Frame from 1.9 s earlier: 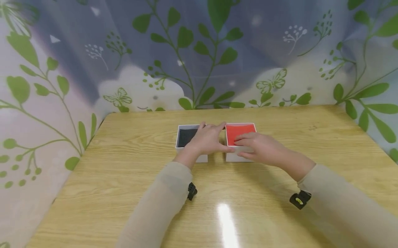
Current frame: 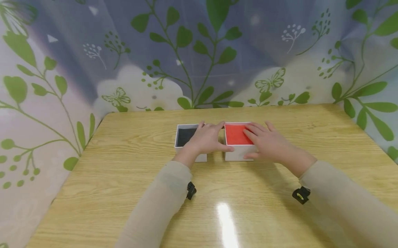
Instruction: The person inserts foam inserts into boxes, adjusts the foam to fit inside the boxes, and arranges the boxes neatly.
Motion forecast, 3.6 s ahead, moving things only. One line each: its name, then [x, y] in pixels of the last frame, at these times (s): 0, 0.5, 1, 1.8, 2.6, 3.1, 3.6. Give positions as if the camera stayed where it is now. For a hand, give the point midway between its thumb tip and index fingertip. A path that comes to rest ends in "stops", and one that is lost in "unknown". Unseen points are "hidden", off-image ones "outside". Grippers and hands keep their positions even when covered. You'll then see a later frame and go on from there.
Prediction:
right hand: [241, 143] [236, 142] [227, 141] [252, 147] stops

